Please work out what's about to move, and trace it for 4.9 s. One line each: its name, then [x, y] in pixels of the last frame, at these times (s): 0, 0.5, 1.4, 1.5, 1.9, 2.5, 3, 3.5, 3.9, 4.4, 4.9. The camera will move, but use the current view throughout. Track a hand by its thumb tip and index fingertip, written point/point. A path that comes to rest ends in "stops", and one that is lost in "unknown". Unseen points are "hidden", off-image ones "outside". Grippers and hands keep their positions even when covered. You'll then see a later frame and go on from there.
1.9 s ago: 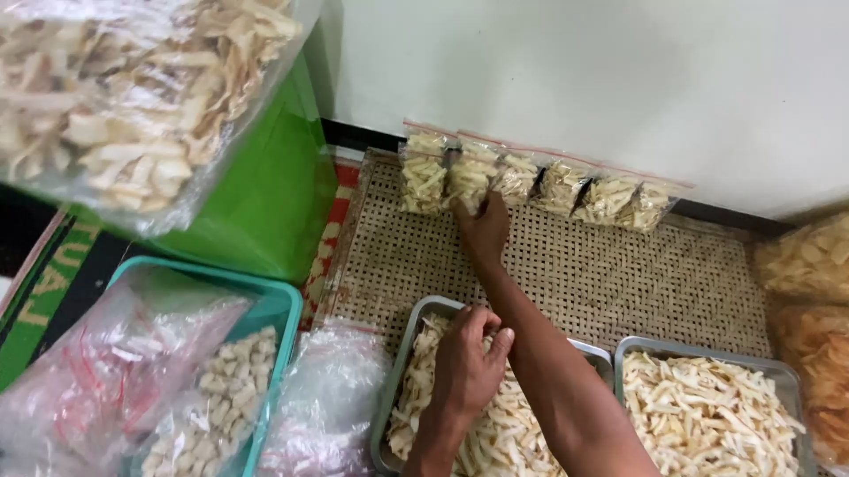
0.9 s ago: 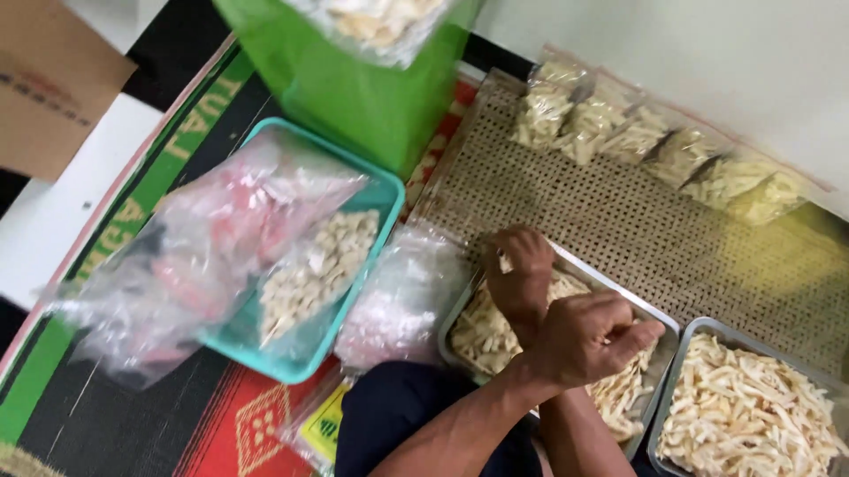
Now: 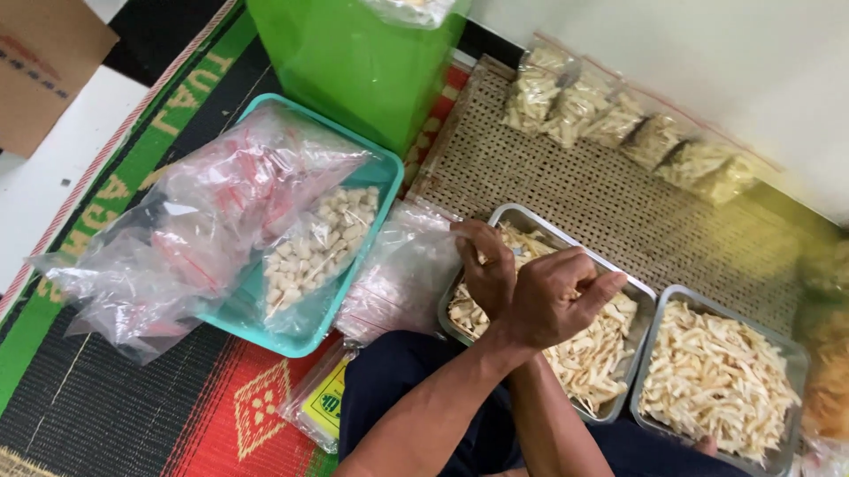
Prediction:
small clear zip bag: hidden [458, 264] [584, 384] [603, 418] [623, 441] [647, 457] [644, 370] [620, 321] [598, 321] [574, 295] [579, 301]
left hand: [622, 276]/[583, 298] [547, 287]/[526, 287] [574, 383]/[566, 397] [595, 404]/[584, 417] [607, 431]/[596, 429] [666, 435]/[657, 435] [634, 419]/[679, 343] [618, 362]/[640, 292] [595, 347]/[618, 304] [585, 318]/[581, 259] [592, 327]/[586, 264]
right hand: [459, 236]/[450, 229] [468, 263]/[457, 259] [611, 391]/[639, 353] [621, 427]/[657, 373] [641, 444]/[639, 447] [655, 452]/[668, 473] [652, 372]/[653, 373] [623, 334]/[628, 329] [598, 332]/[601, 326] [560, 366]/[565, 322] [559, 353]/[550, 338]

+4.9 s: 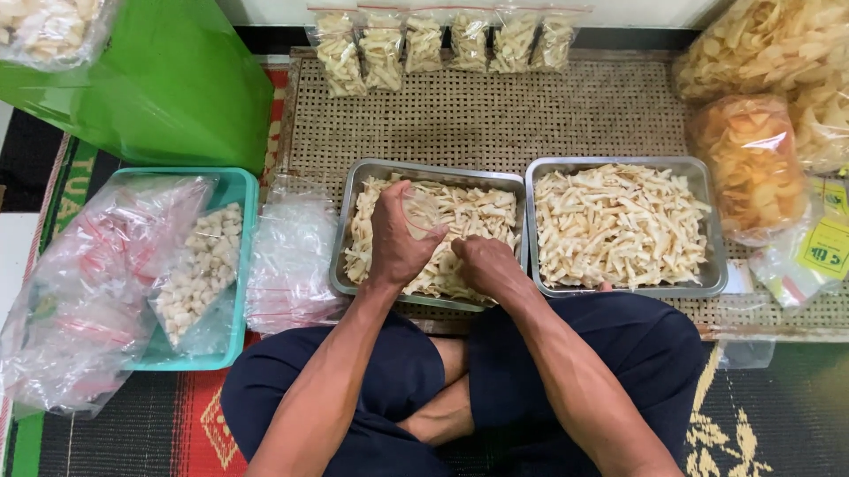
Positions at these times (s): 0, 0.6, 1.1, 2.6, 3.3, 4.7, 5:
small clear zip bag: [422, 215] [438, 224] [444, 231] [431, 221] [441, 229] [428, 230] [434, 233]
left hand: [447, 231]/[409, 181] [452, 244]/[434, 196] [459, 252]/[454, 209] [447, 241]/[422, 201] [457, 251]/[444, 209] [448, 248]/[418, 207] [453, 252]/[428, 210]
right hand: [472, 269]/[460, 260] [470, 229]/[476, 221] [454, 236]/[452, 221] [477, 217]/[480, 210] [440, 248]/[439, 213] [491, 246]/[491, 238] [493, 230]/[501, 220]

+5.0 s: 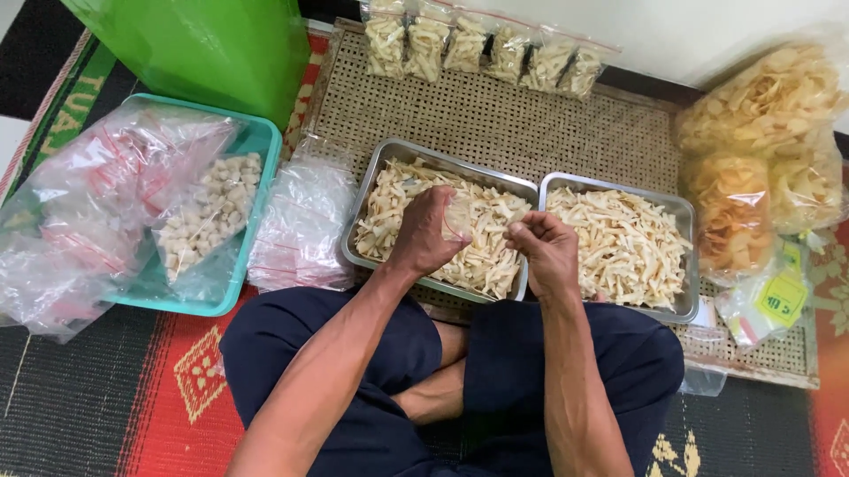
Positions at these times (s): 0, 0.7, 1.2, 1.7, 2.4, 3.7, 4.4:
small clear zip bag: [456, 219] [457, 216] [460, 216] [436, 190] [450, 203] [423, 183] [448, 203]
left hand: [470, 240]/[455, 196] [476, 236]/[460, 191] [480, 235]/[466, 192] [467, 201]/[427, 165] [479, 220]/[445, 174] [451, 187]/[428, 165] [480, 217]/[445, 178]
right hand: [513, 225]/[521, 218] [469, 230]/[457, 223] [471, 216]/[472, 212] [484, 256]/[483, 235] [480, 245]/[481, 231] [489, 241]/[489, 225] [454, 272]/[456, 245]

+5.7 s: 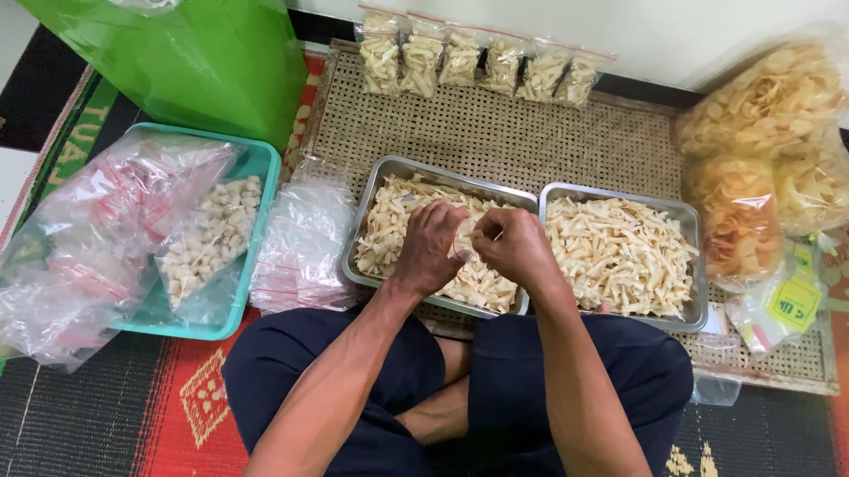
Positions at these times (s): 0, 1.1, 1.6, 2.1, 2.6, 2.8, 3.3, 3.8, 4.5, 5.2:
small clear zip bag: [462, 236] [434, 214] [451, 229] [457, 234] stops
left hand: [468, 256]/[468, 216] [465, 227]/[430, 190] [472, 250]/[450, 209] [471, 252]/[459, 213] [467, 254]/[467, 218] [473, 255]/[467, 218] [473, 253]/[454, 213] stops
right hand: [475, 242]/[474, 239] [470, 288]/[472, 278] [490, 268]/[493, 257] [469, 247]/[473, 237] [466, 235]/[469, 225] [473, 229]/[465, 215] [450, 296]/[458, 262] [457, 277]/[458, 271] [465, 275]/[468, 267] [491, 225]/[501, 218]

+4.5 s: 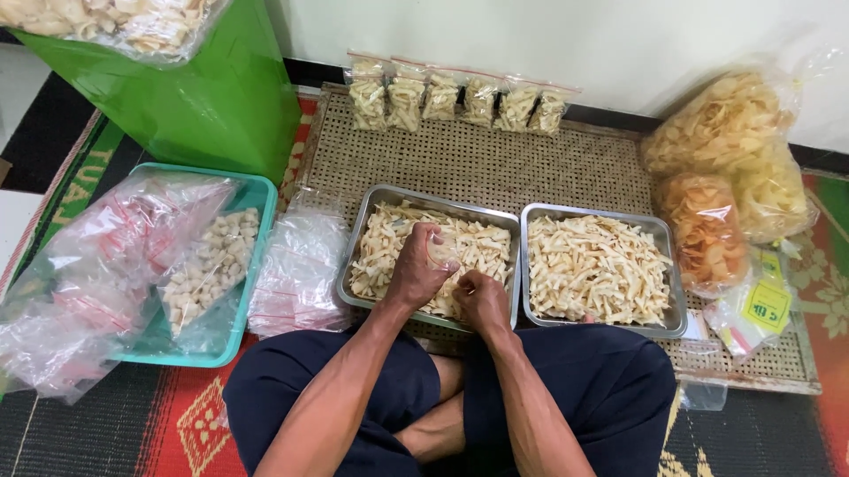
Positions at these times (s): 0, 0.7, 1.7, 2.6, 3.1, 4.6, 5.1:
small clear zip bag: [443, 252] [447, 251] [445, 246] [439, 246] [426, 237] [438, 243] [433, 238]
left hand: [457, 269]/[439, 233] [463, 270]/[445, 233] [470, 259]/[441, 229] [467, 268]/[448, 234] [458, 251]/[425, 216] [460, 261]/[435, 226] [467, 258]/[435, 220]
right hand: [457, 293]/[459, 286] [476, 241]/[485, 234] [463, 249]/[461, 233] [481, 249]/[481, 247] [448, 306]/[450, 303] [480, 280]/[481, 269] [462, 222]/[464, 215]

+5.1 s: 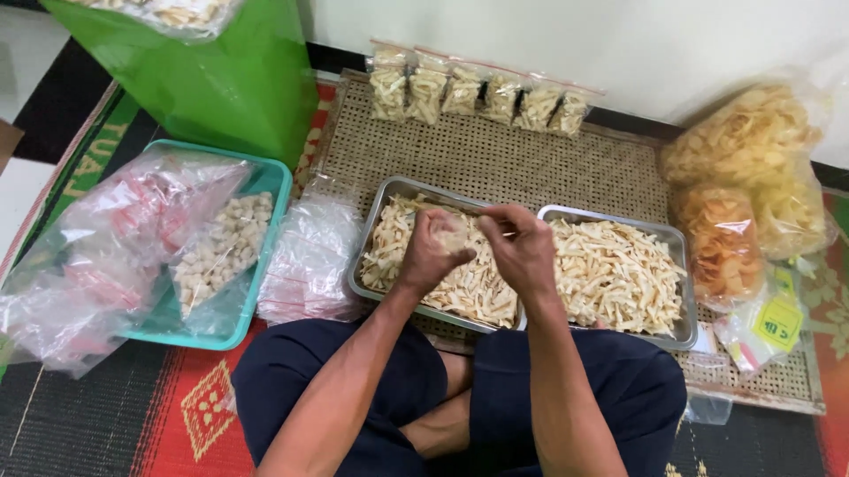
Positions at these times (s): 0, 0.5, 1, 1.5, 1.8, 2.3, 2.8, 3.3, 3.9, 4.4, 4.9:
small clear zip bag: [448, 235] [443, 226] [440, 218] [440, 214] [438, 213] [464, 224] [469, 233] [475, 235] [468, 226] [452, 223] [450, 226]
left hand: [482, 257]/[451, 217] [465, 244]/[446, 193] [470, 235]/[442, 202] [467, 225]/[436, 197] [468, 225]/[437, 197] [483, 245]/[458, 214] [486, 269]/[476, 221] [493, 277]/[490, 240] [487, 260]/[476, 209] [478, 240]/[465, 218] [475, 250]/[461, 210]
right hand: [480, 221]/[482, 213] [450, 301]/[448, 270] [460, 297]/[460, 291] [452, 294]/[455, 292] [469, 282]/[458, 276] [492, 222]/[478, 210] [499, 232]/[473, 228] [494, 230]/[491, 210] [493, 238]/[491, 228] [461, 272]/[462, 271] [491, 249]/[485, 238]

